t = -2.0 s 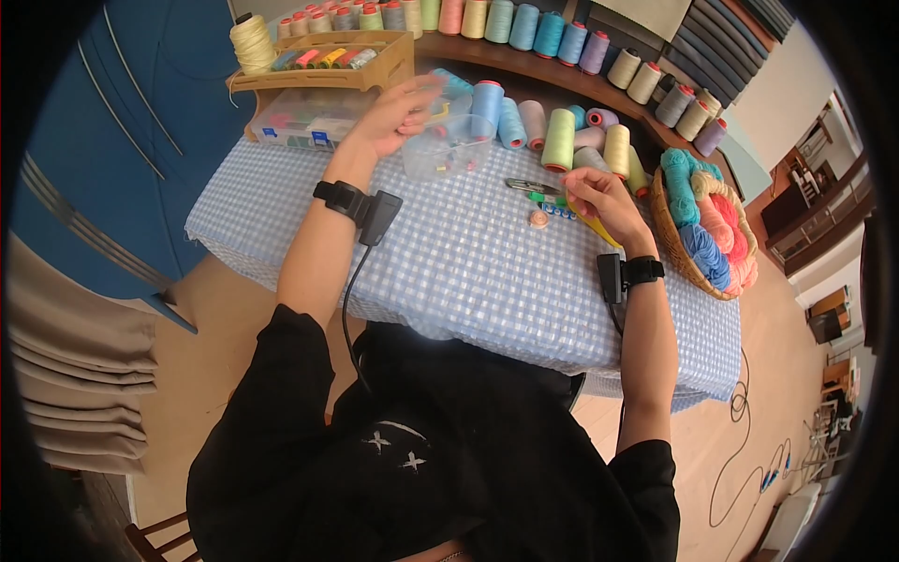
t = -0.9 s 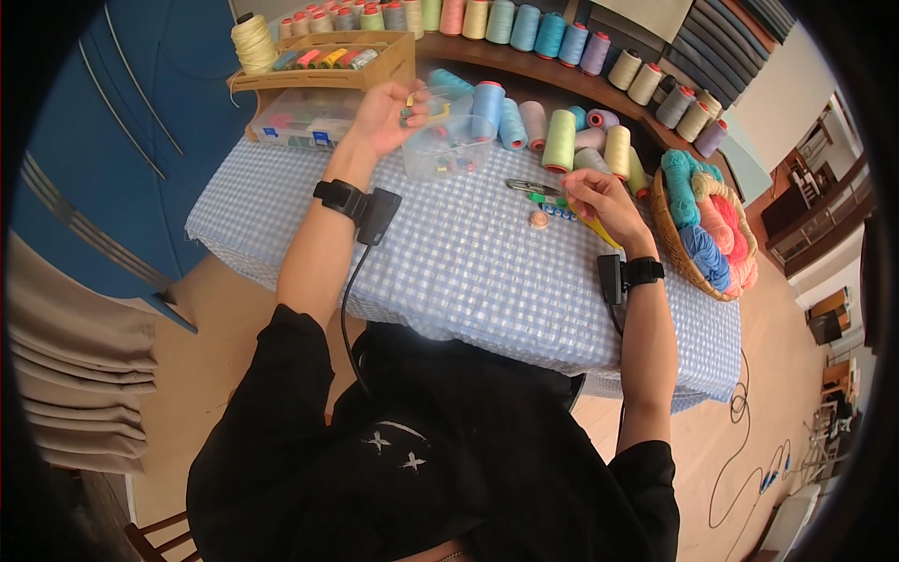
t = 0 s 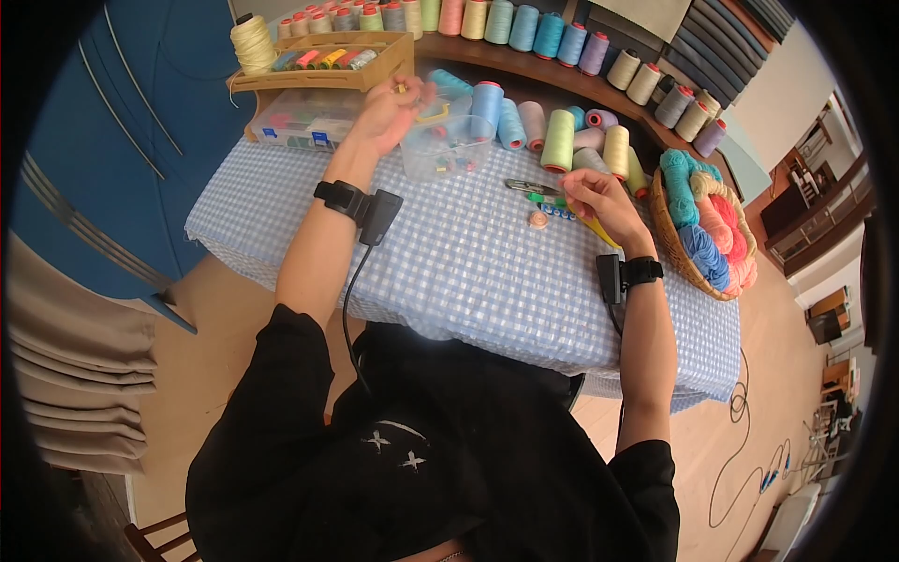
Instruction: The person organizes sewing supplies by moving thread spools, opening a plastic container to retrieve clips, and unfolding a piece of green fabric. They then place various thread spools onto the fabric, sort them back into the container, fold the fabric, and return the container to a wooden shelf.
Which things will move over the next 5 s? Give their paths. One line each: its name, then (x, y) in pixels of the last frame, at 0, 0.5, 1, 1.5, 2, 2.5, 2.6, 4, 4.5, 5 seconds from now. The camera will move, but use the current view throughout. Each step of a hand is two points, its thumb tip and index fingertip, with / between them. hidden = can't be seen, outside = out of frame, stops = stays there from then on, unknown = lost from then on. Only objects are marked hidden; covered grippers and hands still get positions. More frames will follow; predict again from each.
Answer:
handful of small thread spools: (400, 89) (399, 88) (403, 96) (415, 99) (418, 94) (421, 90) (421, 89) (414, 92) stops
left hand: (418, 88)/(408, 81) (419, 90)/(402, 82) (411, 82)/(403, 79) (413, 75)/(429, 78) (422, 76)/(441, 69) (406, 70)/(431, 70) (411, 72)/(432, 71) (409, 76)/(407, 75) (406, 74)/(406, 66) (405, 72)/(407, 66)

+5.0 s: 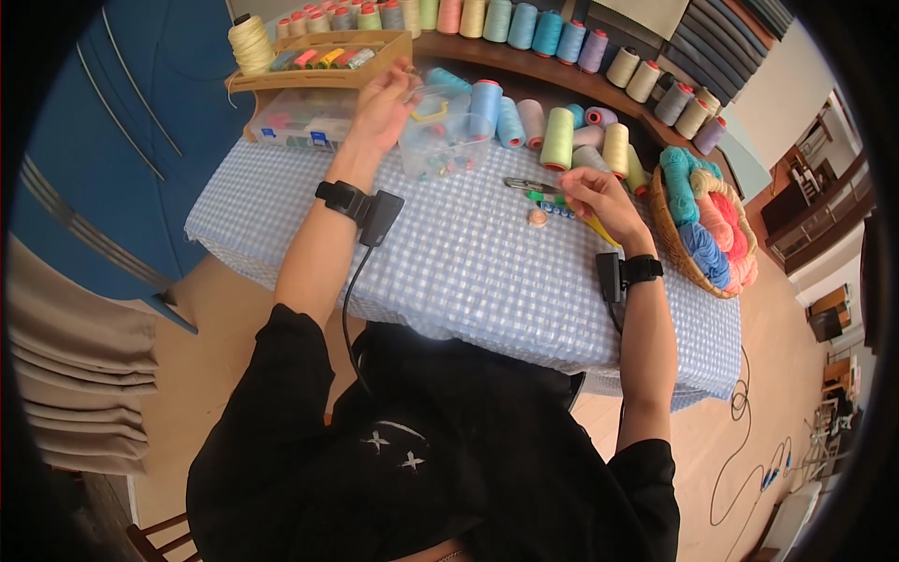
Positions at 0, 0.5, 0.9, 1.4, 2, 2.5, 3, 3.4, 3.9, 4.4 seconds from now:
yellow oval plastic tray: (594, 223) (594, 223) (594, 223) (595, 223) (602, 210) (600, 219) (600, 221) (596, 161) (583, 163) (455, 122)
handful of small thread spools: (412, 94) (412, 94) (447, 169) stops
left hand: (403, 71)/(405, 65) (406, 71)/(410, 64) (408, 72)/(413, 53) (405, 71)/(404, 54) (408, 74)/(411, 61) (411, 75)/(413, 61) (411, 76)/(414, 63) (415, 76)/(421, 65) (576, 191)/(589, 144) (435, 138)/(422, 107)

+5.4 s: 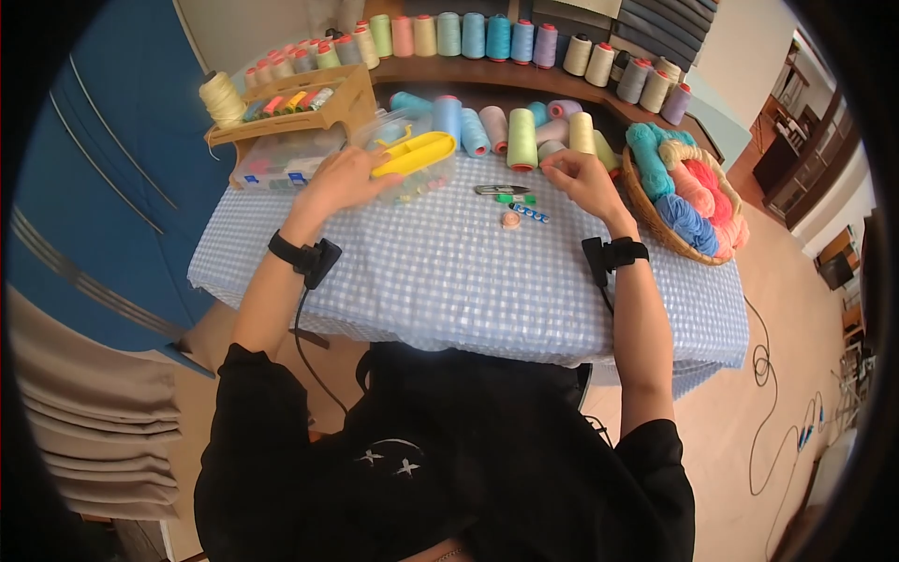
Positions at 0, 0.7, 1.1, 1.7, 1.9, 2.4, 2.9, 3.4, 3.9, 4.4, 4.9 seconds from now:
yellow oval plastic tray: (413, 155) (439, 150) (421, 154) stops
green seam ripper: (514, 198) (514, 198) (530, 199) (523, 202) (515, 199) (442, 144) (448, 140) (436, 146) stops
pink measuring tape: (510, 221) (510, 221) (510, 221) (510, 221) (510, 221) (510, 221) (510, 221) (517, 198) (526, 173) (527, 162) (524, 165)
left hand: (396, 182)/(386, 159) (428, 173)/(434, 146) (516, 202)/(525, 187) (509, 207)/(519, 192) (504, 202)/(514, 187) (434, 146)/(435, 131) (438, 145)/(434, 133) (518, 225)/(525, 207) (524, 187)/(526, 172) (521, 166)/(522, 153) (517, 170)/(519, 156)
right hand: (547, 172)/(547, 170) (548, 174)/(549, 175) (550, 173)/(551, 174) (550, 174)/(550, 174) (550, 174)/(551, 175) (550, 175)/(553, 175) (550, 176)/(553, 175) (550, 176)/(551, 176) (542, 176)/(541, 176) (527, 172)/(530, 173) (529, 169)/(528, 173)

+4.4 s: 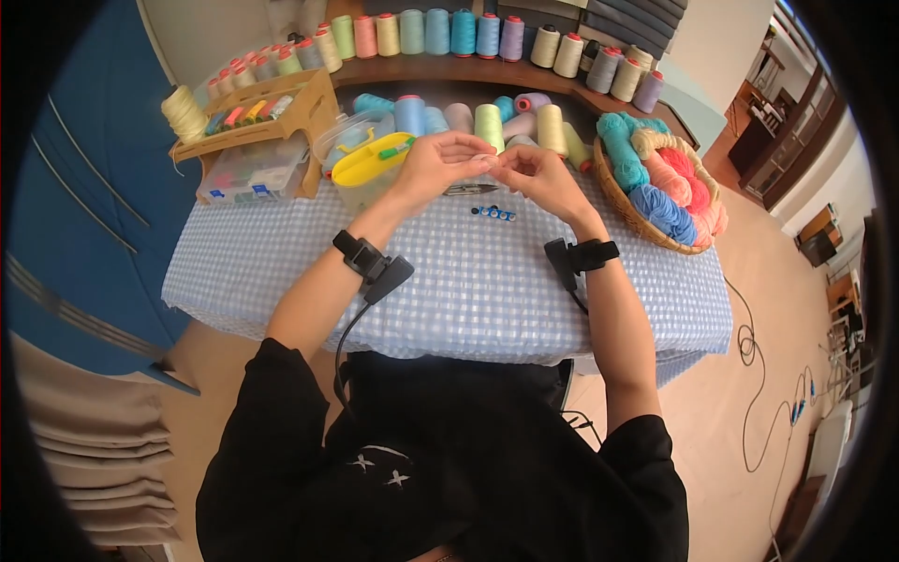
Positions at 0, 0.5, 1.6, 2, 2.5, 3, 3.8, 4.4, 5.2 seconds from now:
pink measuring tape: (493, 160) (489, 163) (487, 170) (487, 169) (492, 169) (484, 179) (501, 157) (490, 170) (487, 152)
left hand: (486, 165)/(488, 151) (483, 169)/(484, 154) (474, 154)/(476, 146) (455, 134)/(455, 129) (368, 90)/(365, 88) (485, 198)/(497, 176) (311, 76)/(309, 73) (485, 175)/(486, 165) (481, 161)/(491, 138)
right hand: (492, 171)/(497, 171) (495, 167)/(494, 171) (485, 181)/(493, 183) (485, 183)/(492, 185) (489, 177)/(495, 179) (486, 186)/(488, 185) (500, 160)/(503, 165) (491, 174)/(494, 174) (487, 161)/(477, 144)

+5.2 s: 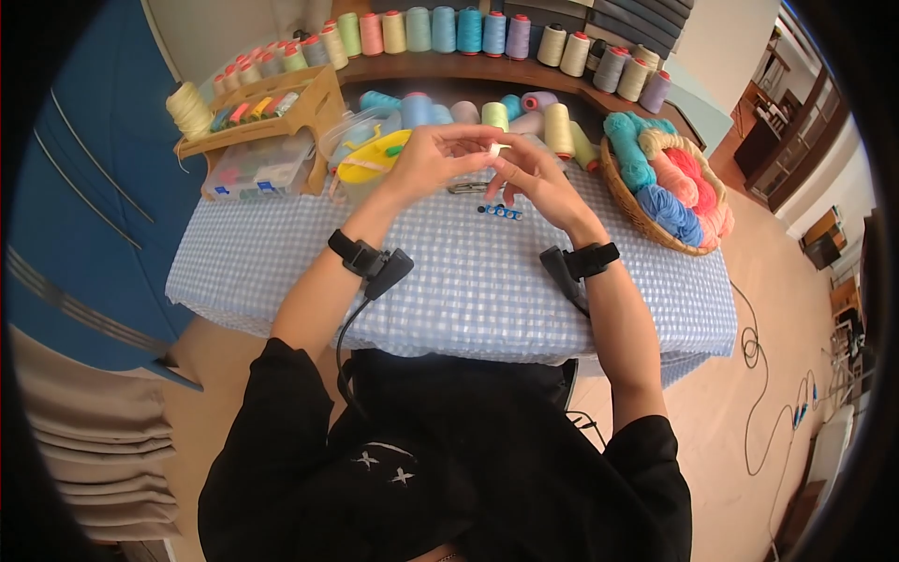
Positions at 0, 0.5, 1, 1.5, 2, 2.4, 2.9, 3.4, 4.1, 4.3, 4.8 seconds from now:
pink measuring tape: (494, 150) (488, 157) (489, 157) (477, 152) (471, 93) (479, 146) (493, 159) (495, 169) (498, 179) (495, 165) (491, 153)
left hand: (488, 159)/(499, 136) (485, 171)/(488, 149) (484, 163)/(480, 146) (471, 140)/(471, 129) (374, 82)/(370, 76) (470, 148)/(475, 133) (479, 168)/(486, 156) (487, 192)/(491, 148) (486, 181)/(502, 138) (481, 166)/(497, 142) (481, 157)/(482, 149)
right hand: (495, 159)/(484, 142) (486, 174)/(479, 177) (481, 181)/(470, 170) (481, 184)/(479, 200) (583, 111)/(573, 118) (513, 147)/(500, 144) (496, 166)/(488, 154) (504, 160)/(497, 144) (503, 151)/(495, 144) (506, 152)/(507, 152) (490, 164)/(495, 160)

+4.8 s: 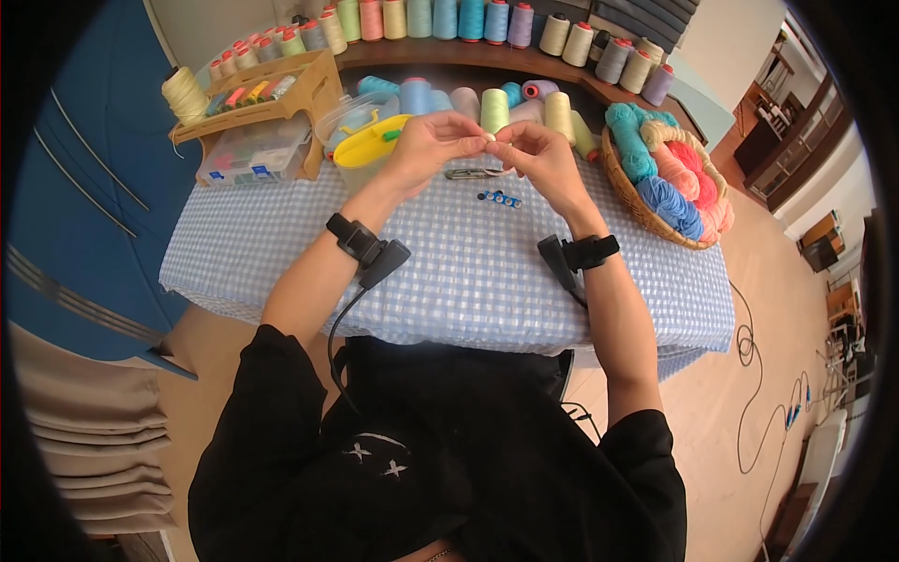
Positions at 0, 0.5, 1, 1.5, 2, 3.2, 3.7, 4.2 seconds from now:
pink measuring tape: (490, 138) (491, 142) (493, 134) (517, 114) (484, 208) (516, 129) (497, 159) (497, 171)
left hand: (481, 142)/(481, 134) (481, 145)/(481, 140) (470, 140)/(464, 135) (470, 139)/(454, 142) (460, 125)/(462, 119) (464, 143)/(462, 140) (475, 166)/(478, 148) (479, 195)/(489, 175)
right hand: (489, 149)/(495, 145) (490, 151)/(494, 148) (497, 140)/(501, 140) (593, 95)/(586, 97) (549, 108)/(539, 108) (589, 99)/(591, 91) (528, 124)/(524, 106) (517, 127)/(515, 108)

